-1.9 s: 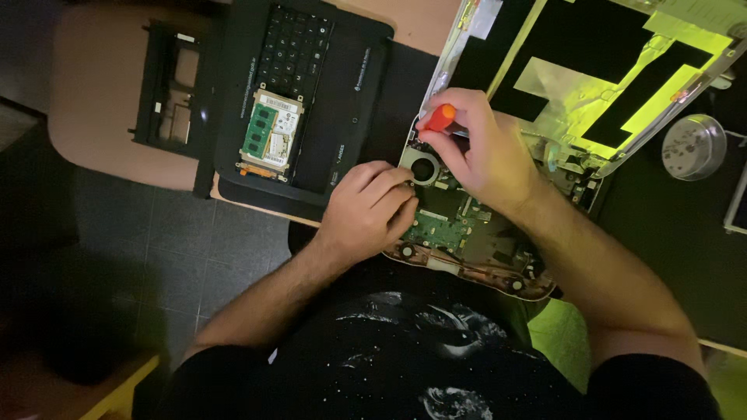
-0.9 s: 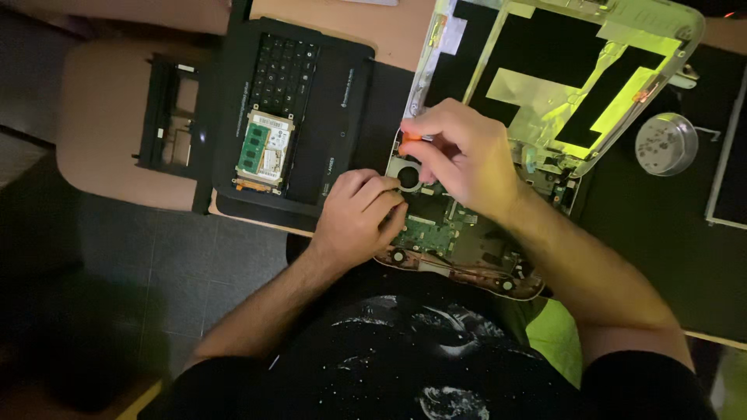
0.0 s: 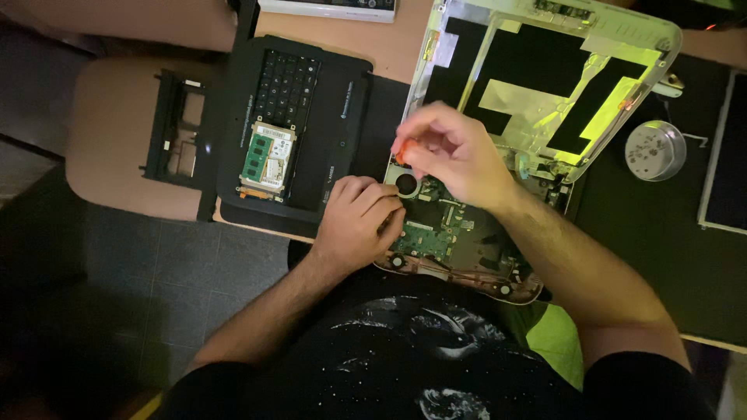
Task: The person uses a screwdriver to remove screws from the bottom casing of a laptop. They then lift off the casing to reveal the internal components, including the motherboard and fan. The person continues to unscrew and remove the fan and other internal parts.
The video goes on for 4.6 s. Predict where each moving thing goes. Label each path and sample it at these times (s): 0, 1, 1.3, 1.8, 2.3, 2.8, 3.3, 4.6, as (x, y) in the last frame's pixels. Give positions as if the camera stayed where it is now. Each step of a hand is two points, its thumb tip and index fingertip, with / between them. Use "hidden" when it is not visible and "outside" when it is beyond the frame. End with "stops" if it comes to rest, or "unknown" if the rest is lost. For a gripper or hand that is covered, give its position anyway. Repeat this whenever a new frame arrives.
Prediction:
red and orange screwdriver: (405, 152) (409, 144) (406, 147) (408, 145) (414, 143) (409, 138) (410, 139) (687, 194)
right hand: (407, 151)/(398, 134) (420, 138)/(395, 132) (412, 146)/(396, 139) (422, 133)/(395, 139) (408, 148)/(406, 128) (424, 131)/(400, 129) (417, 141)/(400, 118) (633, 184)/(637, 181)

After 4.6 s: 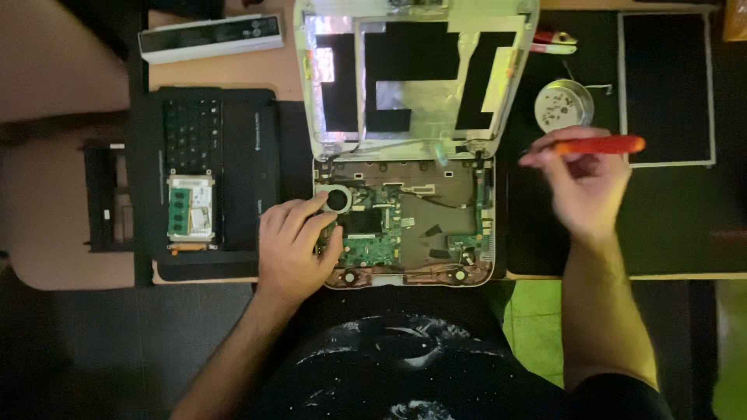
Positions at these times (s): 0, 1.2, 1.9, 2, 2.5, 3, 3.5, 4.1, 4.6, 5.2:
red and orange screwdriver: (589, 146) (585, 154) (569, 198) (576, 198) (356, 194) (331, 190) (321, 221) (312, 211) stops
round metal tin of screws: (564, 107) (560, 113) (545, 156) (544, 155) (532, 160) stops
left hand: (338, 226)/(334, 217) (336, 225)/(333, 217) (335, 229)/(327, 224) (331, 229)/(323, 226) (336, 240)/(328, 235) (335, 244)/(325, 245) (341, 244)/(326, 245) stops
right hand: (542, 149)/(545, 145) (554, 144)/(573, 144) (527, 184)/(547, 181) (536, 181)/(557, 187) (346, 211)/(339, 177) (328, 211)/(322, 188) (309, 230)/(302, 210) (312, 224)/(301, 213) (316, 223)/(298, 211) (314, 218)/(300, 204)

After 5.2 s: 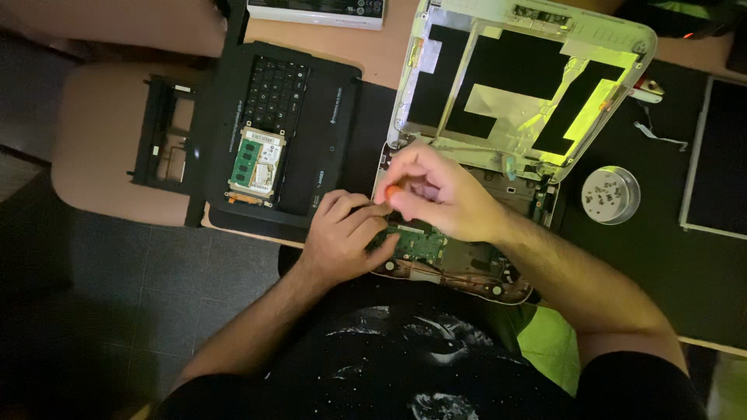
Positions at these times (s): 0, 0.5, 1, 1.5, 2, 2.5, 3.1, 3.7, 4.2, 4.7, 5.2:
right hand: (389, 198)/(378, 182) (383, 213)/(378, 193) (385, 208)/(379, 192) (387, 199)/(377, 189) (389, 195)/(378, 194) (393, 189)/(373, 192) (386, 199)/(376, 183) (396, 185)/(370, 194) (397, 184)/(377, 178) (385, 198)/(380, 187) (396, 184)/(375, 193)

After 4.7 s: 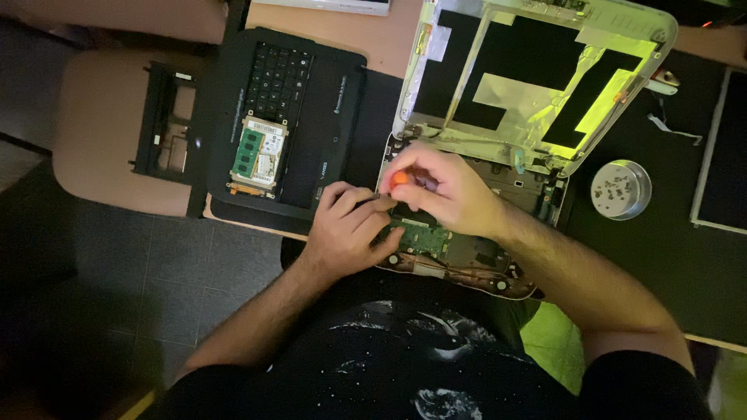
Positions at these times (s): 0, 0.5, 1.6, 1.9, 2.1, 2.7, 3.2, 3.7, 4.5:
red and orange screwdriver: (399, 180) (391, 185) (474, 181) (482, 185) (480, 185) (475, 189) stops
small silver cooling fan: hidden hidden (406, 182) (407, 181) (409, 180) (406, 178) (403, 176) (392, 180) (283, 97)
left hand: (405, 224)/(385, 223) (402, 222)/(384, 224) (412, 194)/(408, 182) (414, 190)/(412, 174) (415, 184)/(412, 176) (399, 175)/(427, 163) (406, 190)/(416, 155) (405, 193)/(409, 166) (283, 110)/(293, 90)
right hand: (390, 191)/(385, 180) (402, 177)/(380, 187) (493, 173)/(464, 166) (499, 174)/(471, 176) (497, 169)/(470, 173) (494, 166)/(467, 171) (493, 165)/(467, 170) (501, 164)/(475, 166) (492, 168)/(467, 173)

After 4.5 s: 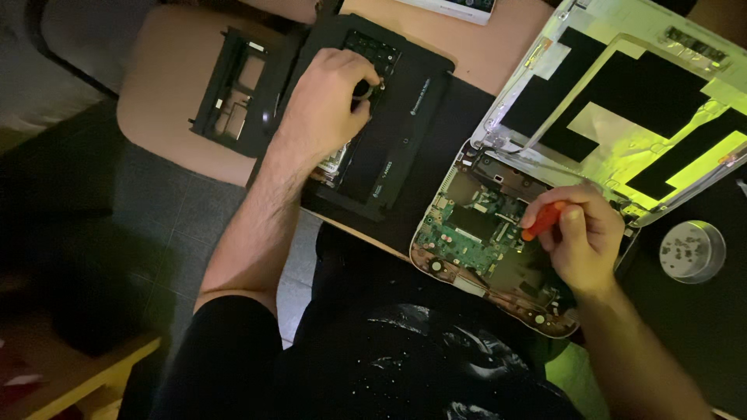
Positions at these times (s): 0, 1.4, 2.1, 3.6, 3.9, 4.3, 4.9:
red and orange screwdriver: (544, 219) (574, 208) (580, 209) (549, 218) (534, 221) (517, 216) (510, 213)
left hand: (359, 101)/(374, 84) (489, 177)/(503, 172) (490, 200)/(485, 203) (484, 194)/(477, 197) stops
right hand: (570, 204)/(539, 202) (597, 202)/(577, 187) (556, 197)/(578, 195) (536, 218)/(552, 230) (525, 222)/(519, 214) (506, 212)/(508, 209) (508, 211)/(509, 209)

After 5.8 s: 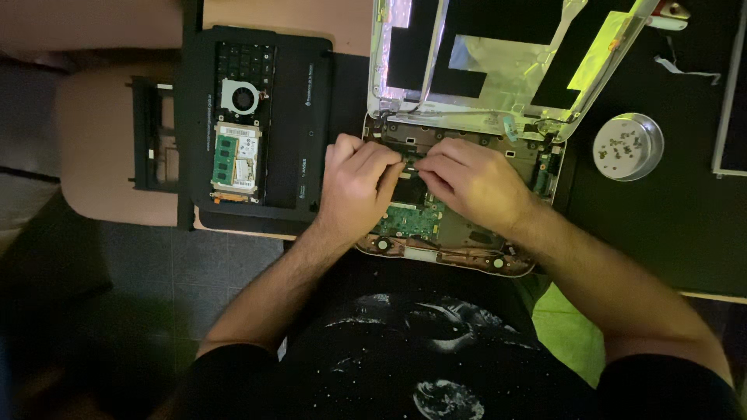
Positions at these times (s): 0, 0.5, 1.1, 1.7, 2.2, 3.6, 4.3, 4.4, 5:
red and orange screwdriver: hidden hidden hidden (451, 177) (447, 179) (438, 180) (449, 164) (444, 158) (419, 154)
left hand: (399, 158)/(398, 164) (400, 157)/(402, 157) (392, 160)/(394, 154) (387, 168)/(396, 165) (393, 186)/(396, 178) (415, 206)/(403, 202) (390, 181)/(388, 183) (383, 185)/(381, 182) (391, 188)/(385, 172)
right hand: (421, 169)/(422, 169) (423, 166)/(423, 165) (453, 153)/(447, 153) (437, 179)/(435, 174) (428, 185)/(427, 182) (405, 196)/(412, 182) (417, 178)/(422, 169) (413, 171)/(418, 157) (401, 170)/(409, 155)

